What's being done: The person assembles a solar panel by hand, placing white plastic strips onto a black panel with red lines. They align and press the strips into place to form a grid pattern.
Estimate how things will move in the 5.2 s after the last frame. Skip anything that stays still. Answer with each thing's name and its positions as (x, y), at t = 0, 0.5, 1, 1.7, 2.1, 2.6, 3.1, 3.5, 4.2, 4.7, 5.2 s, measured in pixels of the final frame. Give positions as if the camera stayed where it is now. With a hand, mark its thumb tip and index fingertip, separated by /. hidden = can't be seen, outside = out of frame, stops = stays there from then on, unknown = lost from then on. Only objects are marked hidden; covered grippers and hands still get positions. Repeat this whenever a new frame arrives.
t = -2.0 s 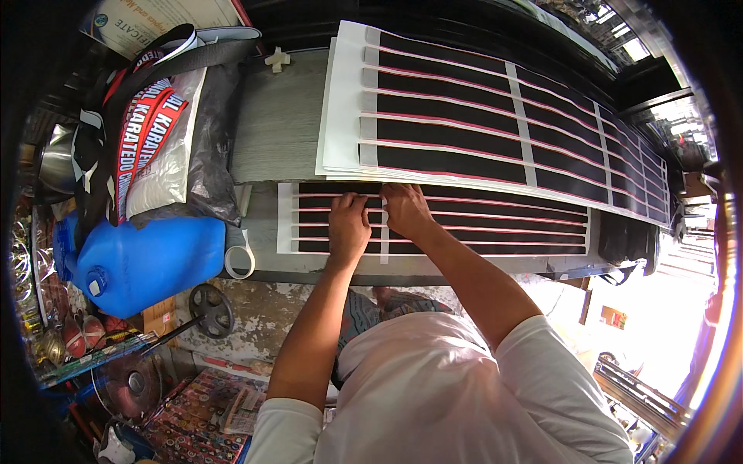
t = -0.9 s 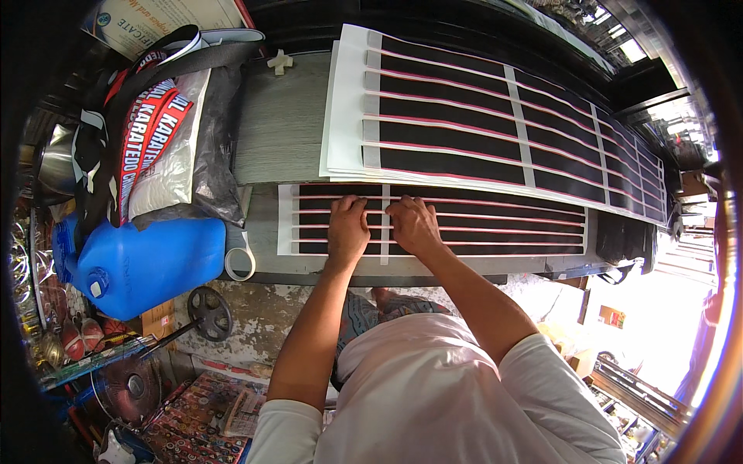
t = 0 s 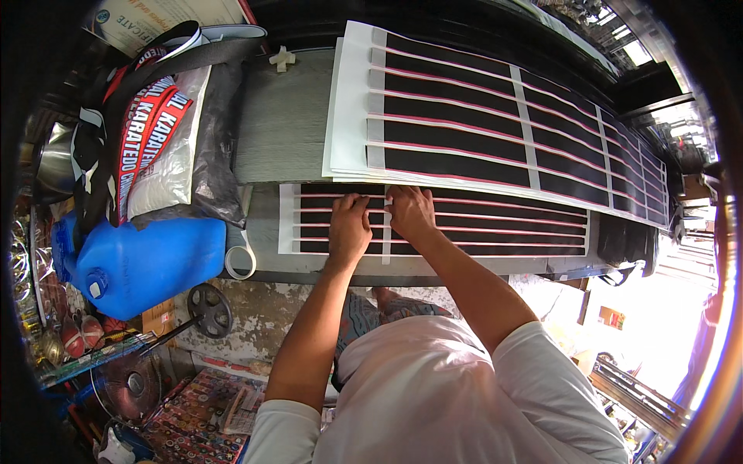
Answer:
left hand: (365, 212)/(366, 197) (349, 205)/(348, 192) (303, 205)/(298, 189) (374, 213)/(370, 193) (379, 210)/(377, 194) (383, 215)/(380, 194) (379, 209)/(373, 190) (374, 209)/(372, 190) stops
right hand: (389, 210)/(390, 199) (415, 211)/(412, 201) (438, 225)/(434, 213) (418, 223)/(414, 209) (402, 203)/(394, 194) (403, 211)/(394, 196) (404, 210)/(397, 194) (407, 199)/(407, 190) (404, 188)/(403, 170) (406, 185)/(405, 166) (408, 191)/(408, 177)

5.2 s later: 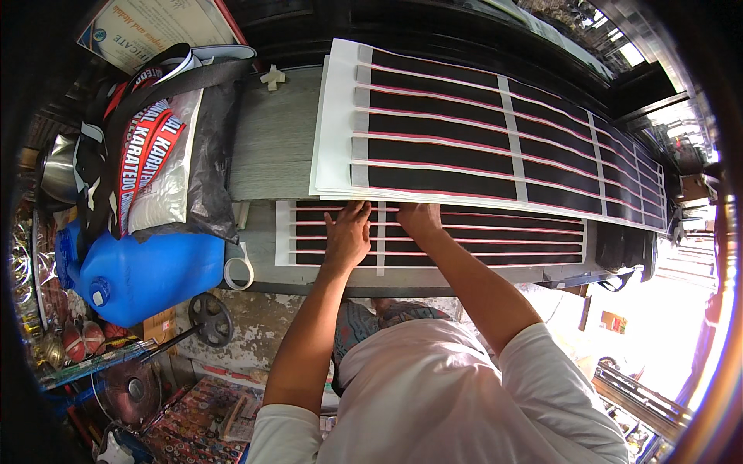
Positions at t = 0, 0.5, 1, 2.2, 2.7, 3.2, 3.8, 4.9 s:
left hand: (366, 224)/(367, 204) (365, 224)/(367, 205) (366, 225)/(367, 205) (370, 224)/(371, 203) (368, 225)/(368, 205) (368, 225)/(368, 205) (367, 225)/(367, 204) (309, 210)/(301, 197)
right hand: (401, 203)/(400, 189) (384, 207)/(385, 195) (385, 204)/(384, 197) (395, 203)/(391, 189) (393, 212)/(389, 208) (387, 211)/(383, 209) (389, 211)/(384, 207) (393, 187)/(392, 169)

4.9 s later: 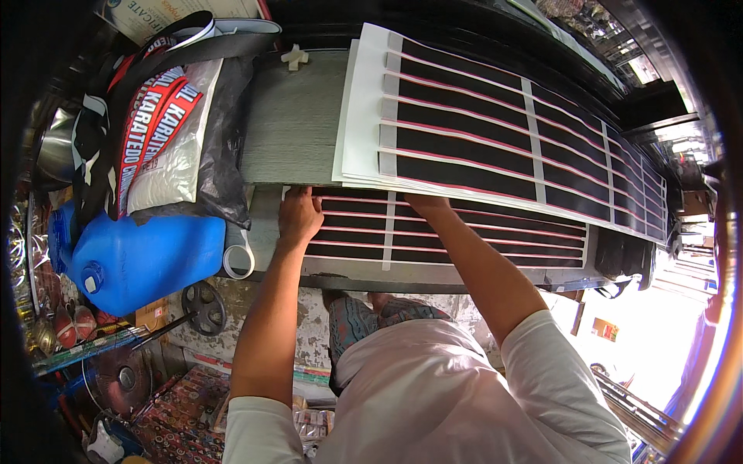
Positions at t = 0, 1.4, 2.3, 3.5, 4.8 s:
left hand: (318, 198)/(309, 184) (318, 202)/(312, 177) (333, 202)/(323, 181) (379, 216)/(383, 189) (375, 211)/(381, 183)
right hand: (403, 180)/(404, 162) (403, 185)/(402, 176) (416, 205)/(415, 198) (404, 209)/(403, 195) (403, 208)/(400, 193)

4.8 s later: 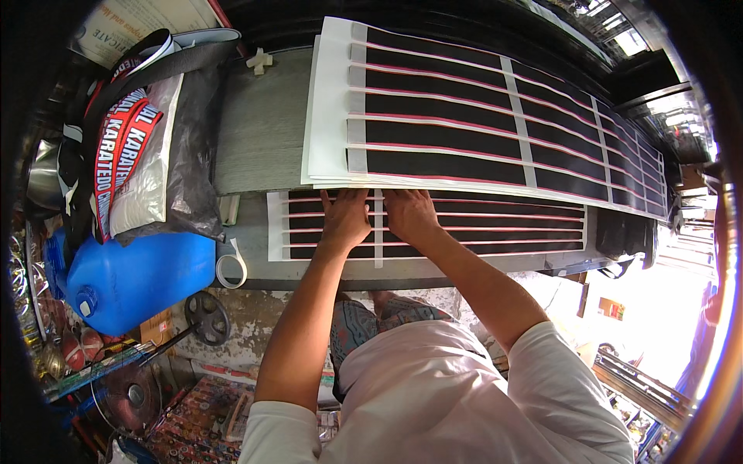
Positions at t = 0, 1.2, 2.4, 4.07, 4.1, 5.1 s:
left hand: (362, 209)/(365, 180) (362, 209)/(365, 181) (273, 193)/(274, 192) (351, 253)/(351, 256) stops
right hand: (390, 203)/(385, 188) (374, 178)/(375, 163) (396, 177)/(396, 163) (379, 270)/(376, 255) stops

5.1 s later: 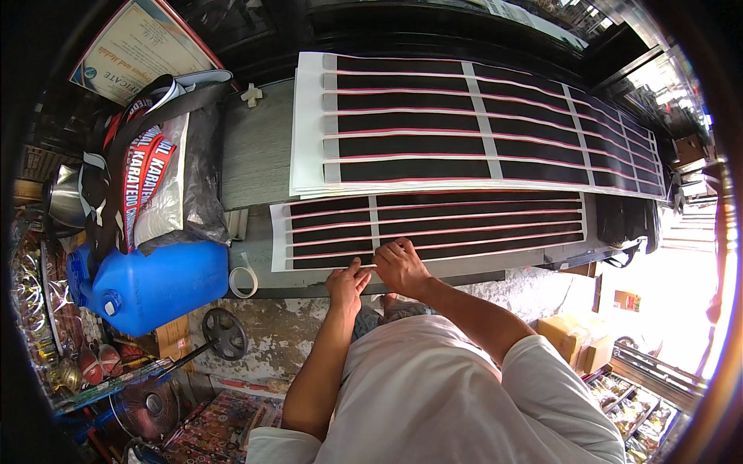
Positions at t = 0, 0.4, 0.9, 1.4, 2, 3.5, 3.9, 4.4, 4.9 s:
left hand: (356, 259)/(353, 267) (364, 258)/(361, 263) (365, 261)/(359, 269) (359, 259)/(353, 269) (356, 257)/(354, 264) (386, 294)/(375, 262) (400, 292)/(375, 262) (359, 229)/(363, 203) (363, 222)/(366, 198)
right hand: (383, 271)/(377, 261) (380, 271)/(377, 259) (383, 272)/(379, 262) (385, 271)/(379, 262) (381, 264)/(380, 258) (375, 234)/(370, 205) (378, 210)/(373, 199) (385, 228)/(374, 207) (382, 252)/(372, 228)

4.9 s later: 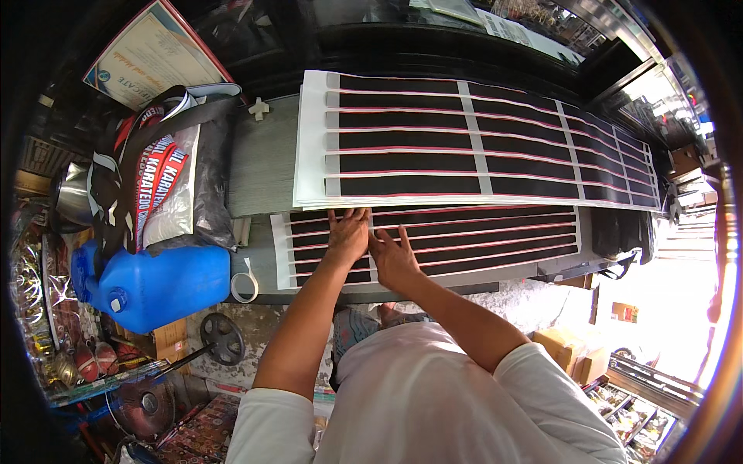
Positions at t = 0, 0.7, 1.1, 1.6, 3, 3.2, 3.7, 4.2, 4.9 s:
roll of white masking tape: (244, 287) (244, 287) (261, 275) (445, 336) (554, 311) (561, 301) (573, 282) (581, 275) (570, 245)
left hand: (365, 232)/(368, 209) (298, 306)/(281, 287) (277, 292)/(275, 290) (296, 279)/(278, 269) (235, 276)/(224, 285) (297, 280)/(271, 275) (365, 290)/(343, 276) (393, 298)/(373, 280) (383, 300)/(363, 284)
right hand: (382, 262)/(373, 239) (430, 297)/(422, 282) (376, 316)/(372, 307) (433, 339)/(431, 333) (536, 317)/(535, 313) (546, 309)/(546, 302) (558, 287)/(559, 281) (567, 278)/(569, 272) (561, 253)/(565, 252)

